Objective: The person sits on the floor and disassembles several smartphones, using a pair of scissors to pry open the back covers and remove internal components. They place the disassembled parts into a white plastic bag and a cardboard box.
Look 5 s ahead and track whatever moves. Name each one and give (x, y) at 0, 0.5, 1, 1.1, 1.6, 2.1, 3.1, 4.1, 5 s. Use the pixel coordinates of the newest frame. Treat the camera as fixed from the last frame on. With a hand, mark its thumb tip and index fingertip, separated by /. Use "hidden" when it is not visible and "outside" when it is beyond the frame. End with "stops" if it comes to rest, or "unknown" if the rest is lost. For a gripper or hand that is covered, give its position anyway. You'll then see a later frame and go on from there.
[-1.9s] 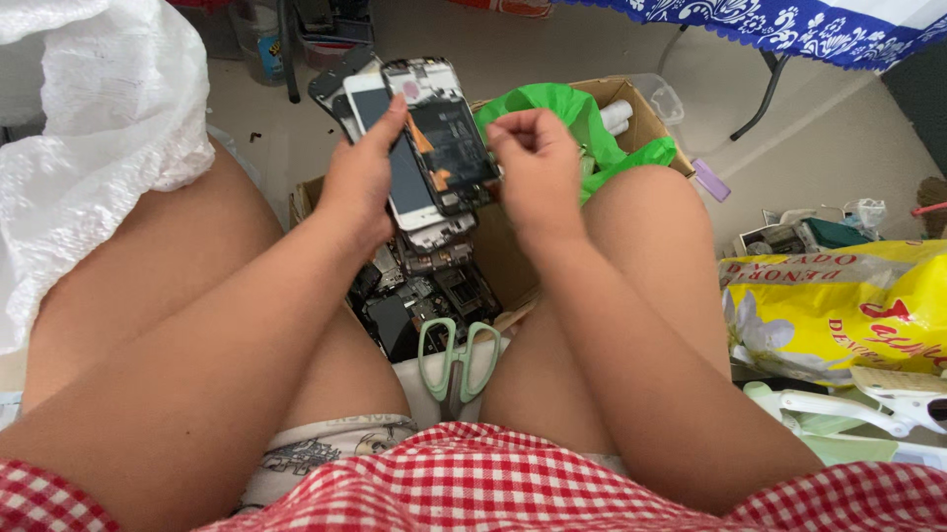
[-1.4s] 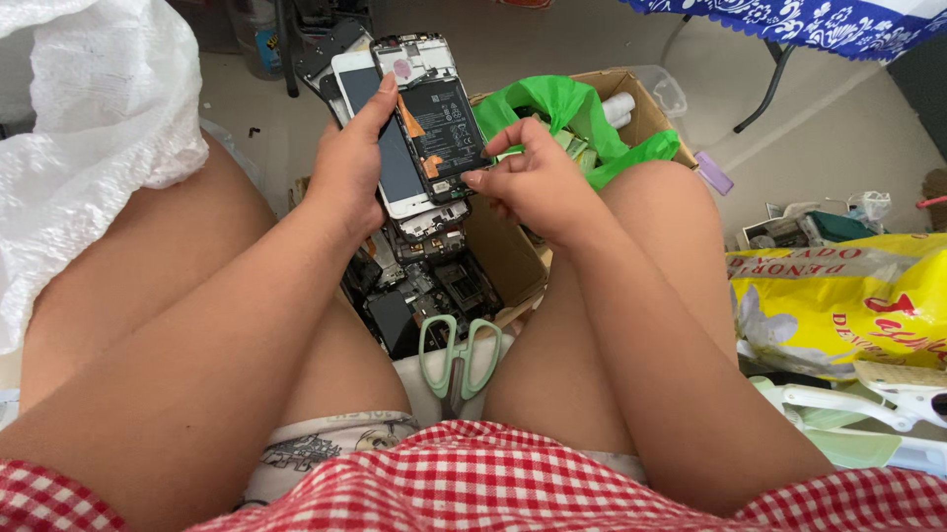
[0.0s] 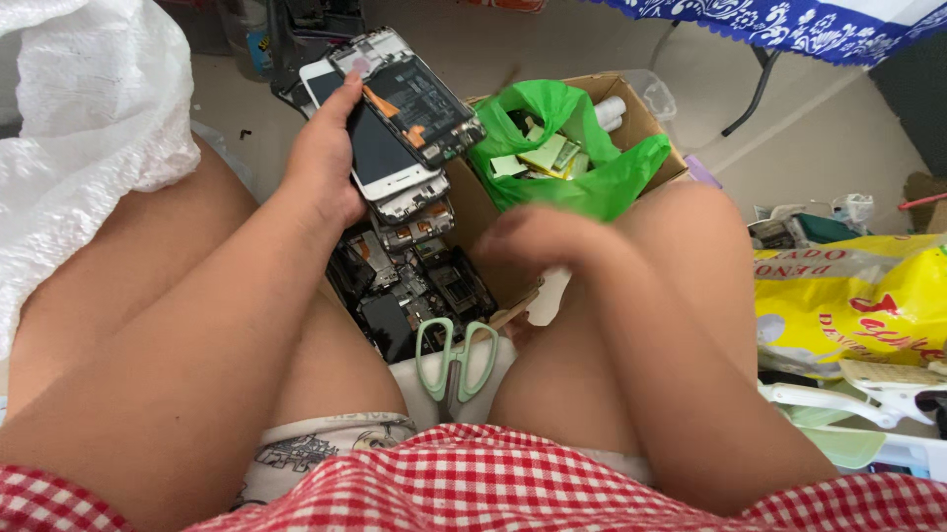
stack of disassembled smartphones: (392, 130) (410, 130) (451, 172) (460, 182) (436, 205) (421, 267) (480, 294) (494, 311) (490, 308)
scissors with pale green handles: (454, 377) (458, 337) (700, 99) (698, 101) (686, 109) (657, 137) (681, 174) (693, 224) (686, 230)
black phone battery with orange tabs: (416, 103) (440, 115) (481, 191) (490, 204) (466, 224) (459, 294) (509, 319) (514, 347) (503, 344)
left hand: (356, 75)/(382, 82) (381, 72)/(413, 89) (451, 123)/(453, 136) (463, 135)/(463, 145) (450, 149)/(454, 166) (431, 209)/(437, 218) (482, 256)/(478, 254) (500, 278)/(495, 274) (497, 266)/(499, 272)
right hand: (494, 249)/(487, 242) (474, 286)/(468, 278) (828, 25)/(826, 35) (808, 21)/(806, 21) (783, 5)/(775, 14) (756, 10)/(738, 12) (740, 80)/(731, 82) (748, 134)/(732, 134) (764, 144)/(747, 145)

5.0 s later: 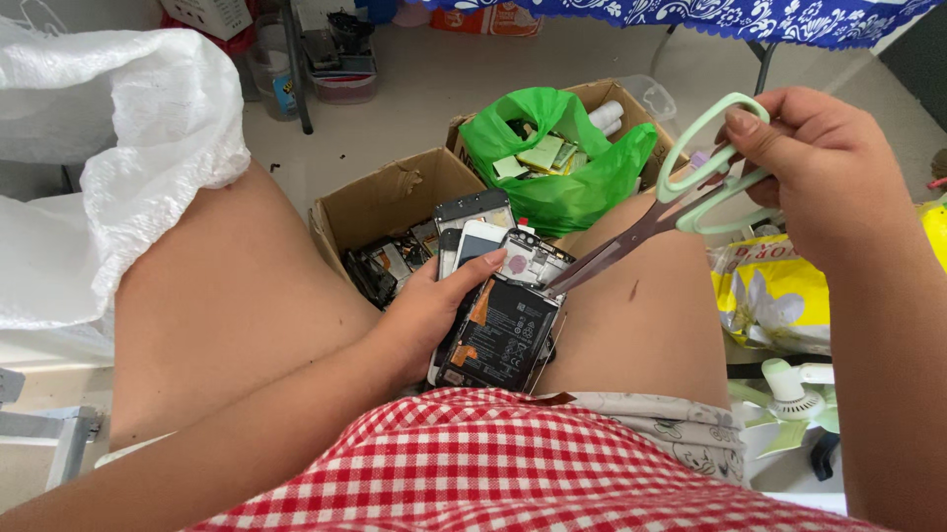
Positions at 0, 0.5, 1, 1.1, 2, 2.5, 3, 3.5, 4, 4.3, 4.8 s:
scissors with pale green handles: (669, 210) (669, 229) (661, 280) (670, 257) (657, 212) (654, 210) (677, 226) (637, 211) (621, 221) (623, 228) (622, 247)
right hand: (742, 123)/(728, 127) (723, 142)/(739, 132) (722, 271)/(733, 243) (741, 216)/(738, 206) (718, 127)/(701, 141) (700, 115)/(691, 133) (758, 142)/(740, 152) (660, 116)/(661, 136) (655, 123)/(642, 144) (652, 142)/(640, 162) (647, 176)/(640, 198)

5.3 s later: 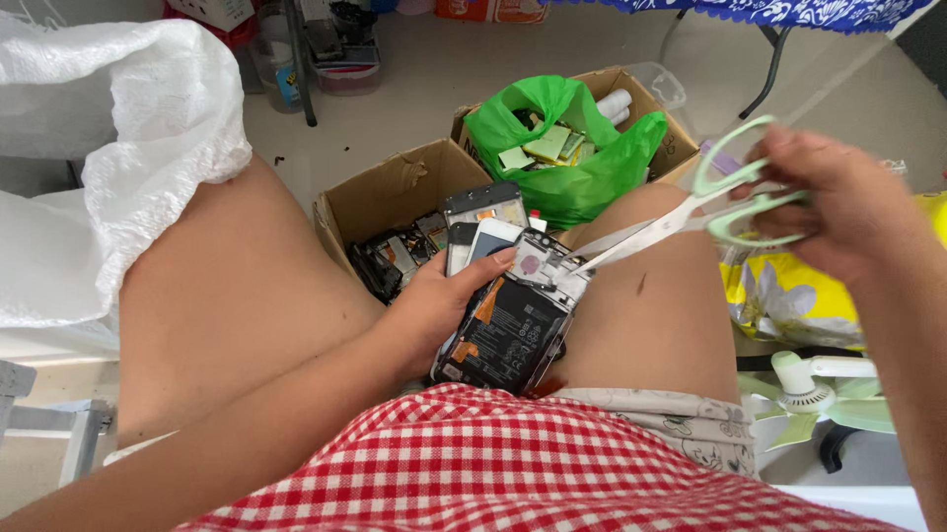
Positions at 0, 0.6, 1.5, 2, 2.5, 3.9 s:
stack of disassembled smartphones: (500, 299) (481, 284) (469, 284) (468, 285) (469, 285) (456, 283)
scissors with pale green handles: (695, 211) (713, 343) (738, 375) stops
black phone battery with orange tabs: (512, 330) (492, 302) (483, 300) (483, 300) (486, 305) (568, 142)
left hand: (500, 254)/(505, 256) (468, 228)/(486, 234) (456, 228)/(471, 229) (455, 226)/(457, 229) (467, 232)/(468, 234) (438, 227)/(450, 227)
right hand: (777, 136)/(755, 163) (770, 297)/(741, 309) (502, 306)/(509, 258) (493, 279)/(501, 238) (501, 267)/(515, 262) (526, 192)/(526, 206)

